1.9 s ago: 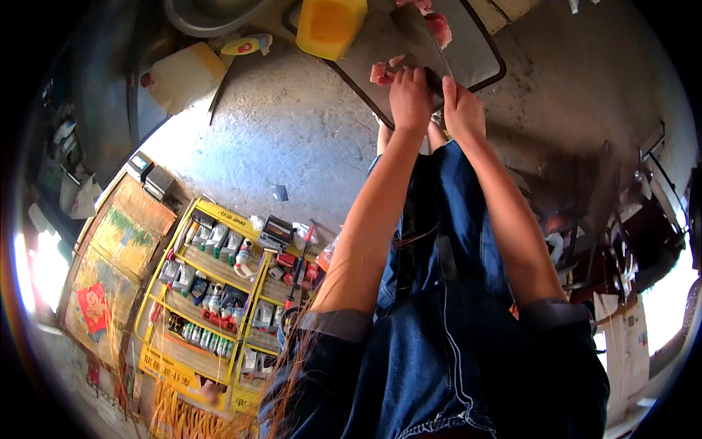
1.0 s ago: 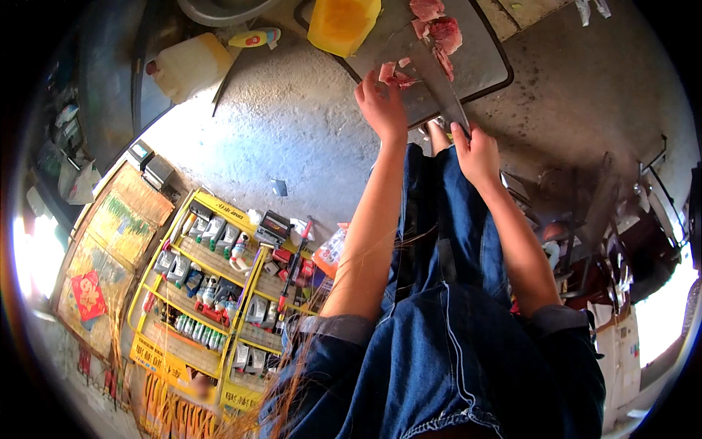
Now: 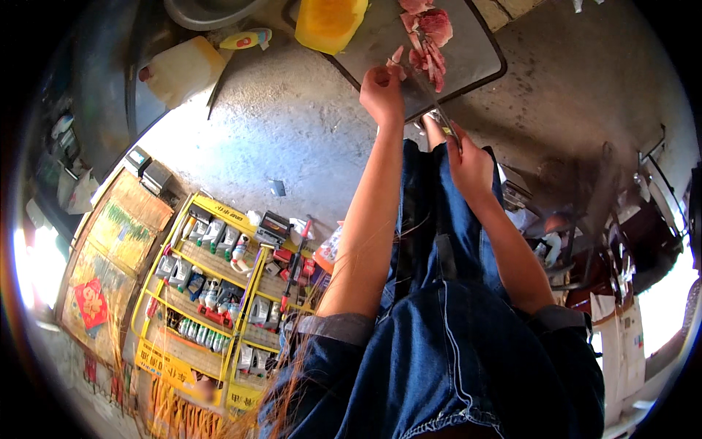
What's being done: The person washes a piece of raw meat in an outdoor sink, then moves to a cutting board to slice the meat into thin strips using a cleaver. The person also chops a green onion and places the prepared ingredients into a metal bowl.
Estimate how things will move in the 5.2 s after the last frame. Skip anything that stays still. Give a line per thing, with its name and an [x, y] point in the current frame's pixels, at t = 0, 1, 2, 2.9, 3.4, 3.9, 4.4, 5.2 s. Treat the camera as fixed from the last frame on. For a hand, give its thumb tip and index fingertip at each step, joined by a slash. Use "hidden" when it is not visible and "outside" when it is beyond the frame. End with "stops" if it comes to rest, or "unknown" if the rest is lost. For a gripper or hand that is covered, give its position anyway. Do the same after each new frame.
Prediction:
steel cleaver: [424, 93] [410, 91] [409, 85] [430, 73] [474, 101] [436, 87] [449, 77] [439, 86]
small piece of raw meat: [389, 71] hidden [382, 68] [396, 54] hidden hidden hidden hidden
slab of raw meat: [435, 26] [435, 26] [435, 26] [435, 26] [436, 38] [389, 53] [399, 60] [405, 60]
left hand: [392, 71]/[388, 73] [394, 66]/[389, 67] [391, 63]/[385, 65] [398, 58]/[391, 45] [434, 30]/[431, 28] [388, 62]/[383, 47] [388, 70]/[380, 56] [399, 65]/[391, 63]
right hand: [450, 138]/[453, 123] [443, 133]/[449, 119] [436, 119]/[438, 115] [464, 121]/[451, 125] [491, 144]/[482, 146] [458, 117]/[465, 135] [468, 118]/[471, 133] [456, 129]/[455, 124]

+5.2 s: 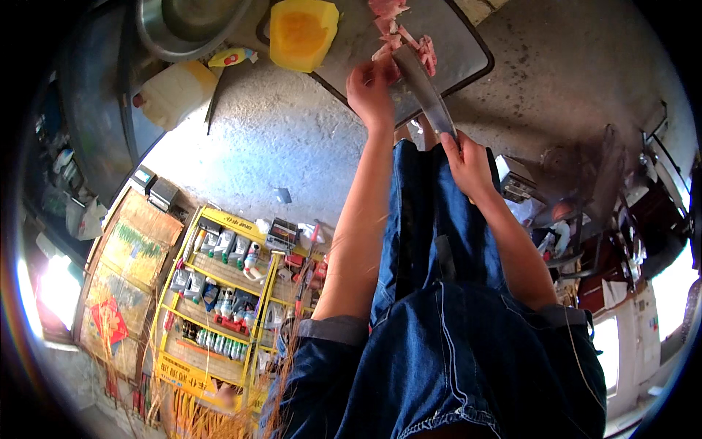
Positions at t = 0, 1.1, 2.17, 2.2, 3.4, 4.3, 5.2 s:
steel cleaver: [423, 90] [419, 99] [392, 88] [392, 87] [390, 64] [430, 78] [413, 91]
slab of raw meat: [387, 5] [387, 5] [387, 5] [387, 5] [387, 5] [387, 5] [374, 65]
left hand: [381, 71]/[373, 70] [376, 66]/[368, 68] [384, 75]/[375, 66] [385, 75]/[376, 66] [383, 69]/[377, 66] [364, 61]/[362, 50] [373, 70]/[376, 56]
right hand: [444, 134]/[444, 127] [447, 138]/[447, 122] [423, 122]/[428, 120] [422, 121]/[427, 119] [412, 92]/[411, 104] [444, 126]/[447, 138] [427, 129]/[433, 127]

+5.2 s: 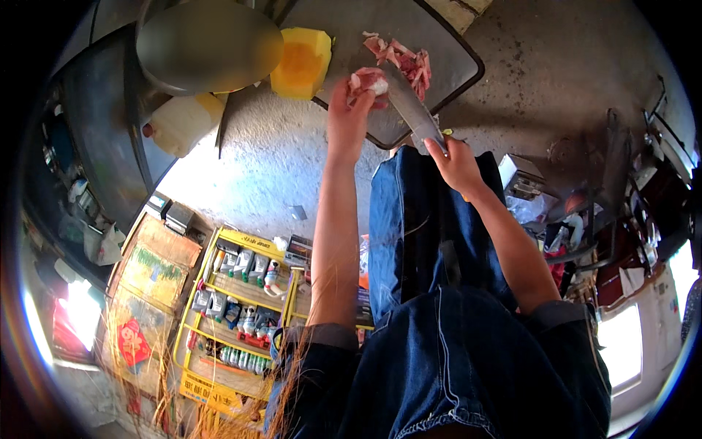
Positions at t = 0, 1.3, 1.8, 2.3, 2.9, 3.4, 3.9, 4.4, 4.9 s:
steel cleaver: [411, 104] [378, 101] [396, 118] [387, 108] [400, 118] [372, 92] [387, 101] [384, 108] [375, 89]
slab of raw meat: [370, 86] [371, 110] [374, 104] [373, 107] [376, 104] [374, 107] [376, 101] [372, 106] [376, 100]
left hand: [370, 89]/[372, 76] [375, 104]/[369, 101] [380, 99]/[371, 101] [378, 104]/[371, 100] [380, 100]/[372, 100] [375, 103]/[369, 101] [380, 96]/[371, 102] stops
right hand: [429, 140]/[434, 137] [409, 136]/[412, 116] [432, 155]/[430, 133] [417, 143]/[419, 127] [428, 153]/[427, 135] [400, 124]/[405, 114] [419, 131]/[415, 124] [415, 147]/[418, 139] [405, 118]/[405, 115]

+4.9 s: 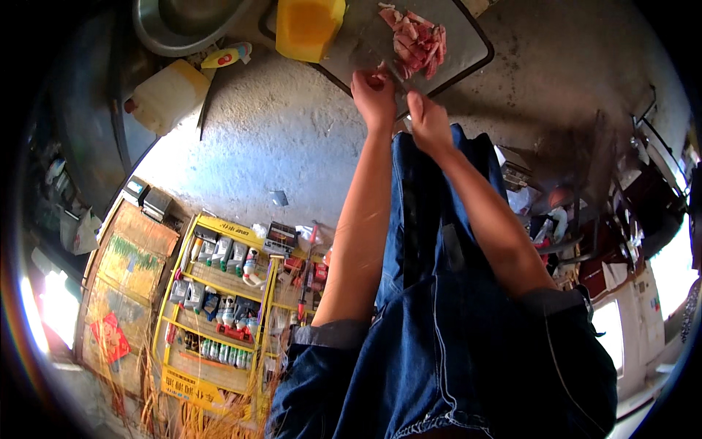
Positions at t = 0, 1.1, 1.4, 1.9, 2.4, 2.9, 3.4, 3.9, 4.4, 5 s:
steel cleaver: [382, 63] [379, 70] [392, 60] [400, 83] [397, 99] [382, 79] [403, 75] [404, 104] [406, 102] [400, 96]
left hand: [384, 75]/[377, 75] [387, 75]/[375, 79] [387, 79]/[381, 80] [397, 81]/[378, 79] [391, 89]/[386, 75] [386, 91]/[384, 79] [388, 90]/[384, 82] [378, 81]/[371, 73] [383, 76]/[376, 74] [382, 74]/[378, 78]
right hand: [413, 93]/[409, 92] [405, 106]/[405, 98] [417, 92]/[413, 98] [435, 107]/[430, 104] [435, 133]/[442, 117] [414, 113]/[423, 102] [436, 104]/[429, 105] [442, 141]/[441, 129] [439, 141]/[444, 130] [434, 131]/[442, 110]

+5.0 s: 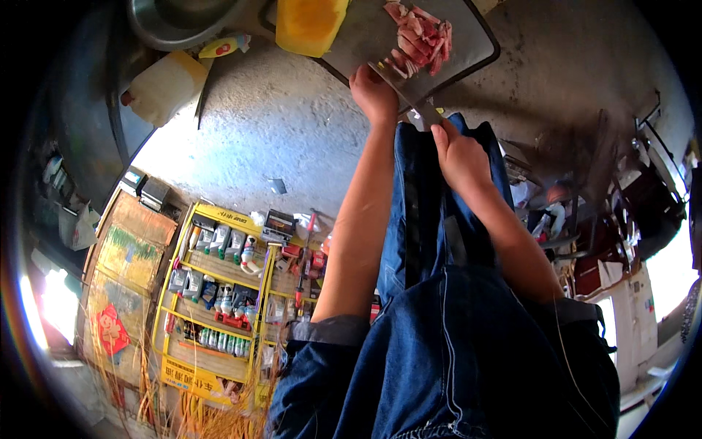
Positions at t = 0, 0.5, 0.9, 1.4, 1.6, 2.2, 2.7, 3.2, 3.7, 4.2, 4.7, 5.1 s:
steel cleaver: [401, 92] [384, 69] [395, 51] [401, 51] [418, 55] [416, 72] [401, 87] [400, 81] [379, 66] [407, 81] [406, 89] [382, 65]
slab of raw meat: hidden hidden [387, 63] [388, 68] [389, 66] [388, 70] [374, 76] [373, 74] [379, 74] [384, 73] [382, 75] [379, 77]
left hand: [384, 68]/[380, 72] [382, 72]/[379, 70] [388, 70]/[381, 70] [383, 68]/[377, 70] [388, 62]/[381, 58] [383, 70]/[374, 67] [381, 70]/[375, 69] [383, 70]/[378, 70] stops
right hand: [435, 129]/[444, 107] [418, 103]/[425, 94] [426, 85]/[424, 94] [436, 88]/[430, 101] [447, 94]/[440, 112] [447, 105]/[440, 105] [442, 124]/[444, 109] [435, 116]/[439, 103] [413, 97]/[421, 86] [443, 108]/[435, 95] [442, 123]/[442, 107] [416, 98]/[419, 89]

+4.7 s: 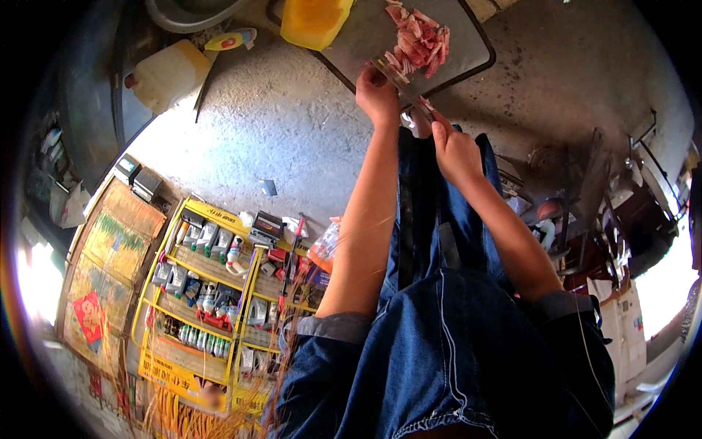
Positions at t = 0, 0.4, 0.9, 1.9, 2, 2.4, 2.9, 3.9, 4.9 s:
steel cleaver: [401, 90] [380, 65] [397, 53] [418, 71] [410, 74] [398, 95] [398, 93] [396, 80] [409, 63]
left hand: [389, 71]/[381, 72] [387, 72]/[380, 69] [372, 68]/[363, 72] [380, 74]/[377, 69] [376, 72]/[371, 68] [379, 69]/[372, 67] [382, 67]/[374, 67] [384, 71]/[377, 70] [392, 70]/[387, 73]
right hand: [434, 124]/[436, 109] [411, 99]/[414, 92] [427, 85]/[422, 99] [436, 105]/[435, 86] [436, 113]/[432, 96] [430, 131]/[430, 121] [428, 132]/[432, 120] [422, 112]/[428, 111] [447, 103]/[444, 118]

